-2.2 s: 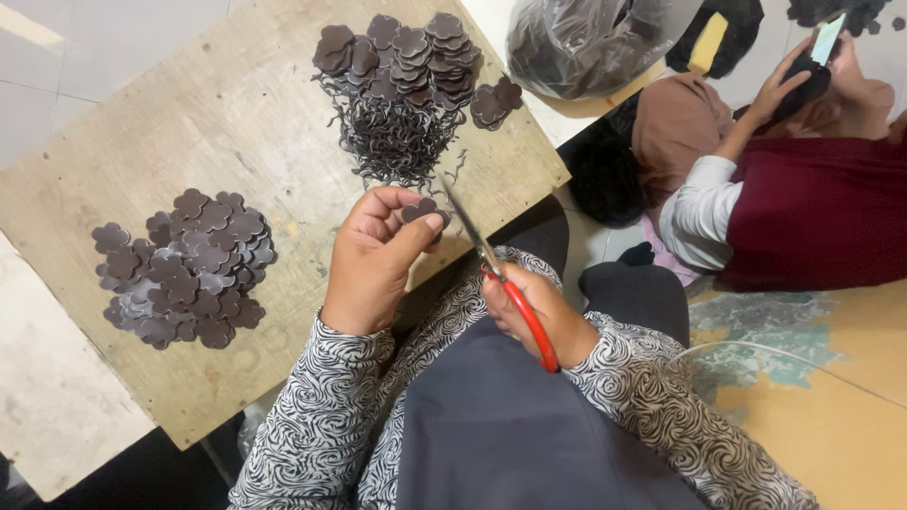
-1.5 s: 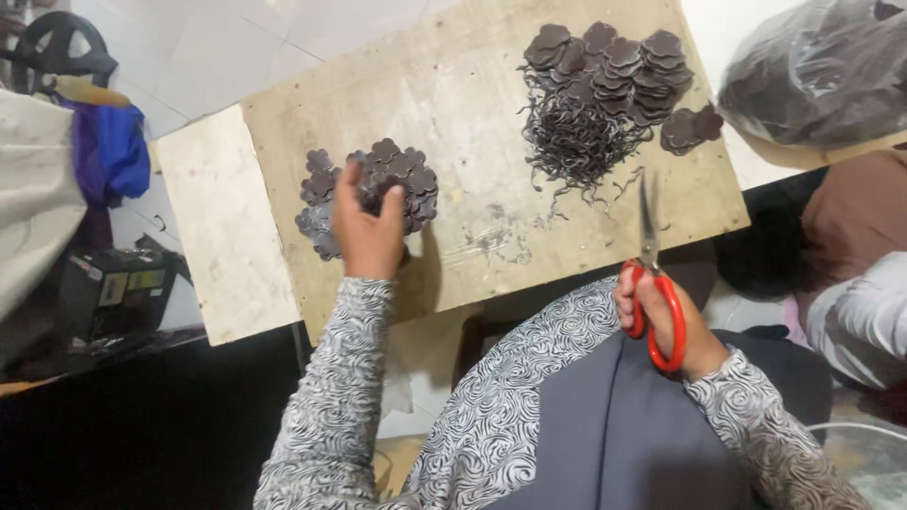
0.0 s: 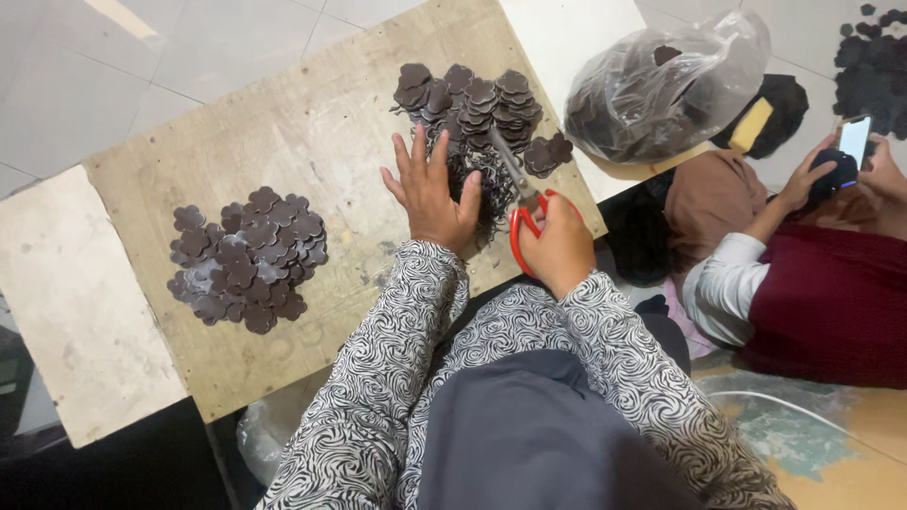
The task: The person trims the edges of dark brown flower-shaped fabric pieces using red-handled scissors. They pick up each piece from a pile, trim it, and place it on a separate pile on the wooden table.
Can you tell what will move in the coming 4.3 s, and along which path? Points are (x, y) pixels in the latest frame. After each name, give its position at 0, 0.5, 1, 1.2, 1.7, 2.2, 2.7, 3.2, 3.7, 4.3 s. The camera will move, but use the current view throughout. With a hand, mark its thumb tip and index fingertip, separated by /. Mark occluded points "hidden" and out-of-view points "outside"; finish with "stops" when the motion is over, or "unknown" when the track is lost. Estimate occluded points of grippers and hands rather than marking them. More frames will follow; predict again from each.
red-handled scissors: (526, 203) (569, 193) (561, 202) (557, 202) (485, 204) (445, 197) (451, 200) (503, 215) (538, 223) (570, 231)
small stack of brown fabric flowers: (546, 154) (554, 153) (541, 160) (528, 168) stops
left hand: (477, 175)/(442, 134) (552, 171)/(542, 142) (542, 174)/(529, 152) (513, 185)/(502, 160) (572, 336)/(569, 319) (584, 397)/(592, 375) (585, 394)/(596, 371) unknown
right hand: (512, 215)/(540, 215) (547, 217)/(562, 210) (545, 226)/(563, 221) (539, 221)/(556, 219) (502, 233)/(514, 211) (479, 218)/(479, 198) (468, 241)/(482, 208) (496, 243)/(516, 223) (528, 236)/(543, 226) (538, 251)/(556, 239)

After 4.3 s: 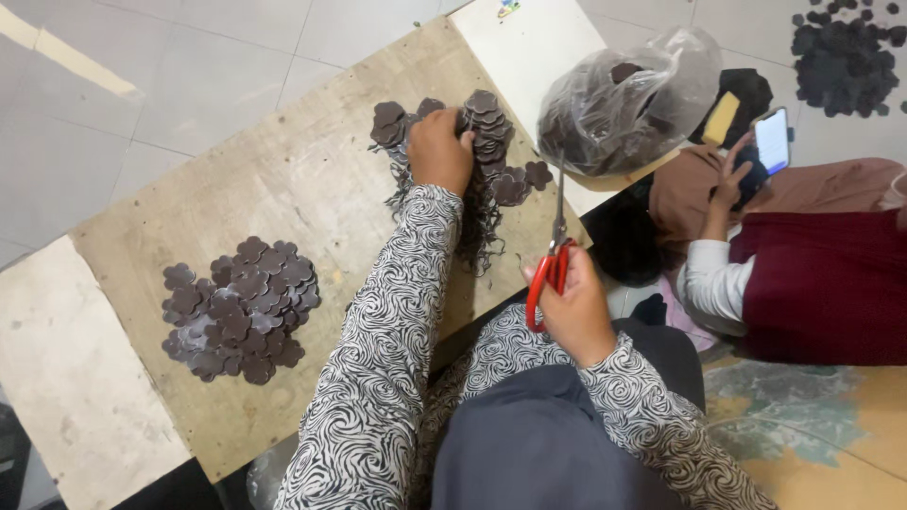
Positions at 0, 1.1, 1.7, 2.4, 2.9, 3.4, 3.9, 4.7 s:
red-handled scissors: (556, 248) (557, 265) (544, 316) (516, 329) (534, 326) (528, 332) (529, 331) (521, 334)
dark brown fabric flower: hidden (482, 236) (479, 270) (482, 242) (505, 253) (490, 266) stops
left hand: (473, 130)/(458, 106) (459, 246)/(460, 214) (461, 278)/(466, 263) (468, 252)/(466, 249) (487, 264)/(483, 257) (496, 272)/(484, 253) (498, 277)/(484, 265) (494, 276)/(479, 274)
right hand: (528, 271)/(544, 257) (521, 281)/(535, 281) (511, 331)/(513, 315) (498, 353)/(487, 330) (526, 352)/(497, 333) (518, 364)/(491, 332) (525, 346)/(485, 328) (514, 343)/(484, 349)

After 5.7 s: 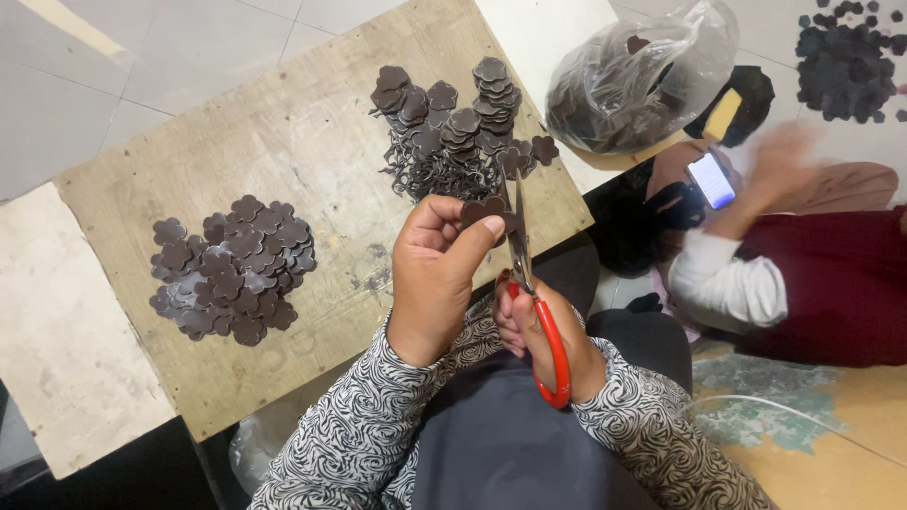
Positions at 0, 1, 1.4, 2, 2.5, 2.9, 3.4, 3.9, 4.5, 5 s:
dark brown fabric flower: (488, 217) (481, 204) (474, 208) (484, 220) (484, 221) (480, 225) (486, 221) (499, 225) (505, 225) (509, 237)
left hand: (492, 221)/(479, 215) (480, 213)/(476, 200) (477, 216)/(473, 201) (487, 233)/(479, 213) (490, 233)/(480, 218) (481, 235)/(474, 218) (480, 229)/(473, 214) (500, 236)/(491, 220) (505, 234)/(497, 223) (508, 244)/(504, 241)
right hand: (524, 296)/(506, 318) (514, 293)/(505, 313) (513, 297)/(506, 316) (521, 313)/(503, 318) (519, 308)/(506, 319) (516, 309)/(508, 322) (516, 308)/(510, 322) (524, 315)/(514, 318) (529, 307)/(512, 315) (540, 316)/(499, 312)

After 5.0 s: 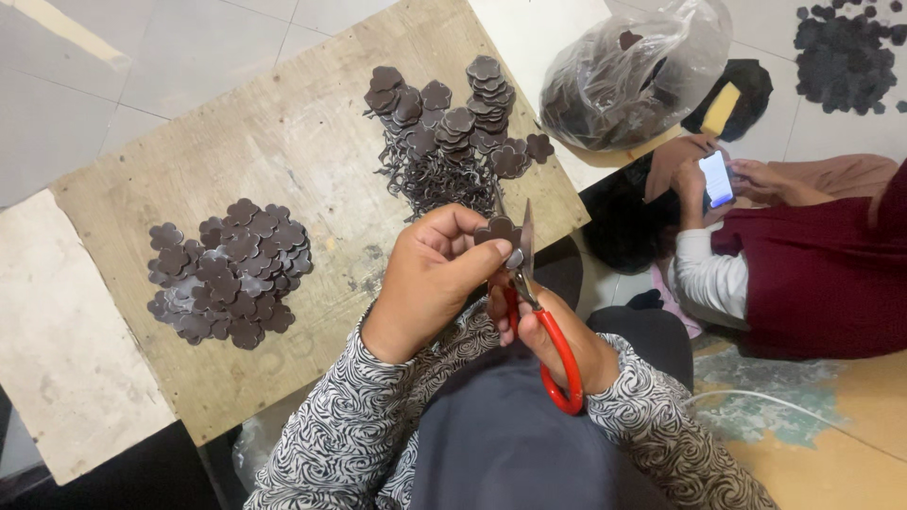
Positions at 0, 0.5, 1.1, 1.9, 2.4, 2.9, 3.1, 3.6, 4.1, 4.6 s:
dark brown fabric flower: (499, 238) (508, 244) (509, 241) (503, 237) (491, 234) (474, 234) (473, 234) (475, 233) (471, 233) (464, 229)
left hand: (498, 245)/(495, 243) (505, 247)/(500, 252) (507, 248)/(504, 254) (499, 238)/(503, 238) (487, 233)/(490, 234) (476, 228)/(476, 231) (475, 231)/(477, 234) (477, 230)/(479, 231) (473, 229)/(474, 234) (467, 224)/(468, 229)
right hand: (531, 317)/(492, 313) (530, 311)/(492, 310) (524, 302)/(500, 314) (528, 299)/(514, 316) (522, 301)/(513, 318) (511, 302)/(503, 317) stops

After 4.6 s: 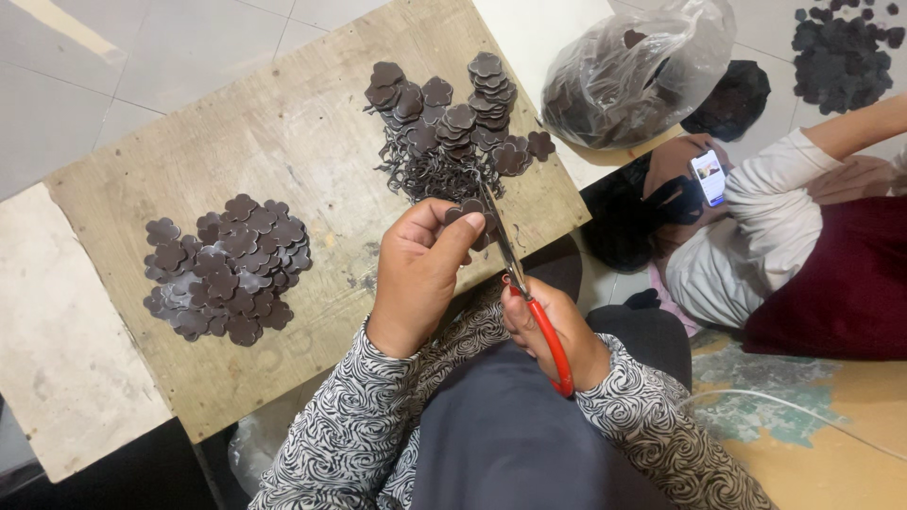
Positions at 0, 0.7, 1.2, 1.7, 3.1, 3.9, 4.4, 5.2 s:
dark brown fabric flower: (471, 224) (488, 217) (498, 214) (502, 218) (485, 216) (484, 219) (490, 226) (489, 227)
left hand: (474, 219)/(475, 224) (493, 224)/(494, 221) (500, 221)/(508, 223) (506, 222)/(515, 225) (489, 226)/(492, 231) (485, 229)/(487, 231) (489, 236)/(490, 244) (487, 234)/(484, 239)
right hand: (513, 296)/(508, 318) (519, 291)/(510, 310) (527, 292)/(516, 310) (534, 289)/(517, 306) (519, 303)/(509, 316) (518, 301)/(513, 317) (523, 310)/(510, 317) (518, 312)/(508, 321)

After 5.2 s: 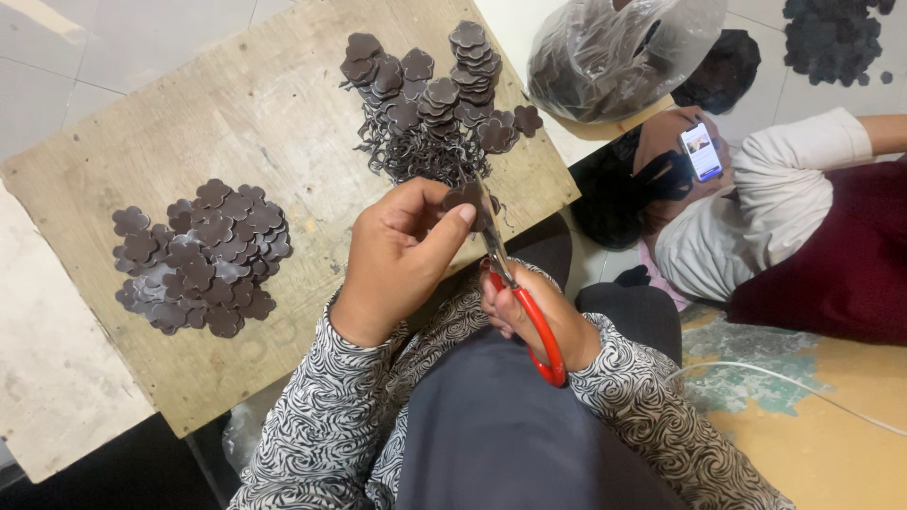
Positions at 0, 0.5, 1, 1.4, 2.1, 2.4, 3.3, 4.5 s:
red-handled scissors: (509, 279) (513, 275) (514, 276) (517, 277) (526, 266) (528, 261) (517, 266) (515, 268)
dark brown fabric flower: (469, 207) (480, 219) (481, 222) (489, 224) (508, 217) (509, 214) (484, 214) (482, 218)
left hand: (467, 215)/(464, 220) (482, 230)/(481, 226) (478, 220)/(476, 211) (479, 217)/(480, 213) (499, 219)/(496, 217) (500, 216)/(497, 215) (476, 210)/(473, 208) (475, 213)/(474, 214)
right hand: (502, 296)/(493, 305) (515, 294)/(489, 303) (518, 294)/(492, 303) (517, 293)/(488, 301) (522, 278)/(497, 284) (522, 272)/(499, 283) (517, 279)/(504, 296) (511, 283)/(499, 297)

